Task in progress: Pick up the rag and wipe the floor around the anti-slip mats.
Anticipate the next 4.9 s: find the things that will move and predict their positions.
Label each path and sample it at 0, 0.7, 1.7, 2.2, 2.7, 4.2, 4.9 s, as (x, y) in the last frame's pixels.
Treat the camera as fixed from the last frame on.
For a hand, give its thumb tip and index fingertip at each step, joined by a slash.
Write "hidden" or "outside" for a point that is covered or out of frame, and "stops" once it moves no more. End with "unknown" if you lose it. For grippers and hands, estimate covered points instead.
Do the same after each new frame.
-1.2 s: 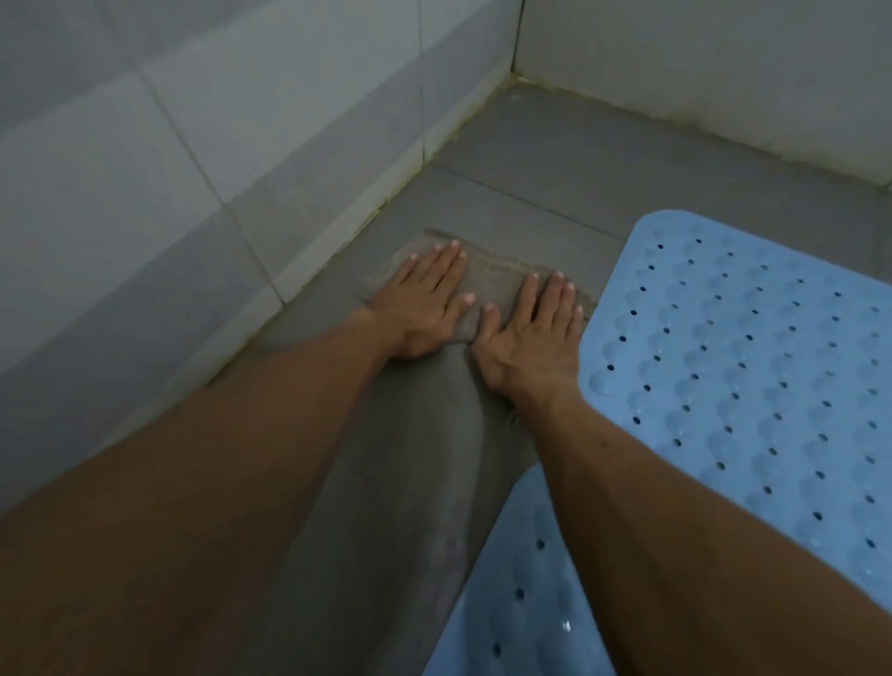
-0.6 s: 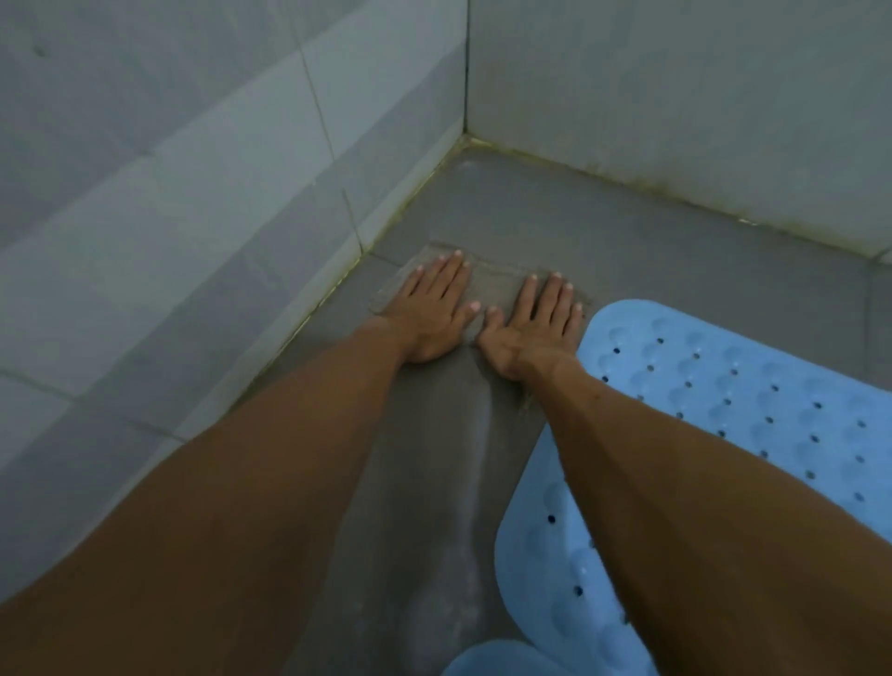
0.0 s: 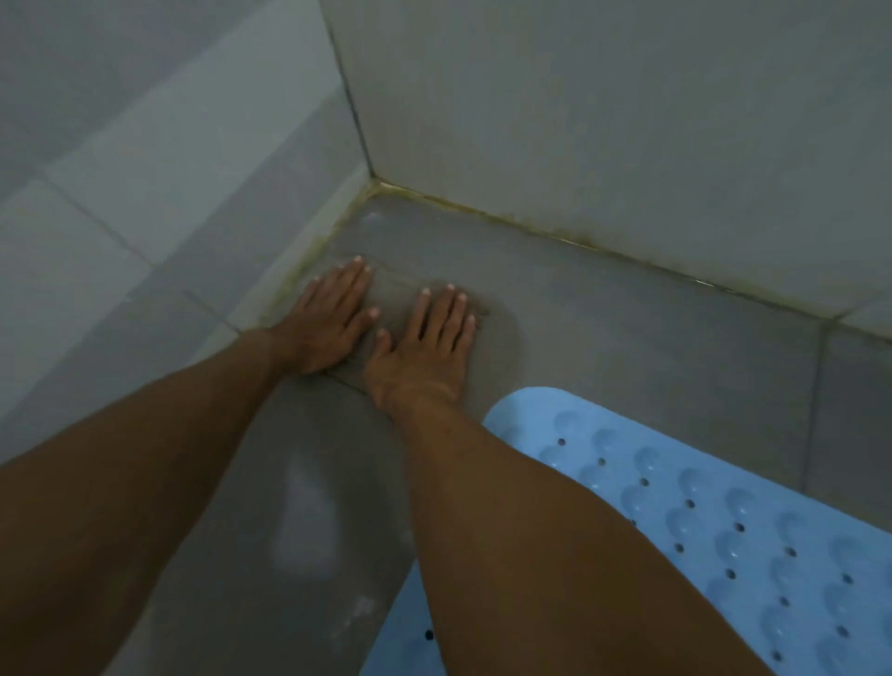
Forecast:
grey-brown rag: (389, 318) (650, 341) outside outside outside hidden hidden
left hand: (374, 311)/(367, 270) (646, 340)/(615, 290) outside outside outside unknown
right hand: (389, 326)/(433, 288) (682, 362)/(709, 319) outside outside outside unknown

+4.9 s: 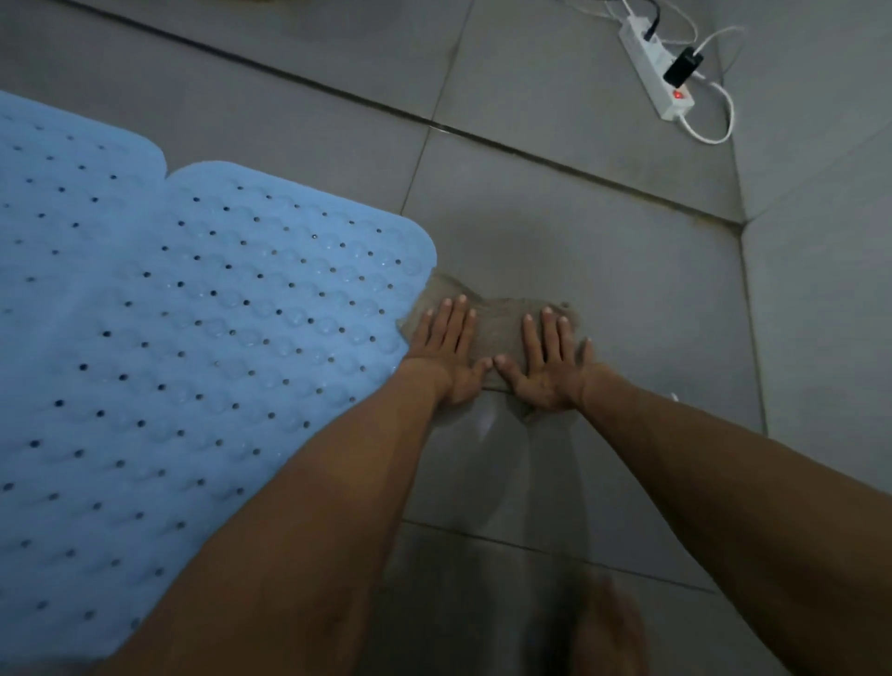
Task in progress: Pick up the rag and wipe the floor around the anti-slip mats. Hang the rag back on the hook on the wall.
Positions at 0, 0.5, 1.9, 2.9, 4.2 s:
grey-brown rag: (496, 337) (473, 413) hidden hidden hidden
left hand: (489, 355)/(468, 308) (465, 451)/(439, 394) unknown
right hand: (495, 358)/(526, 321) (473, 446)/(503, 389) unknown

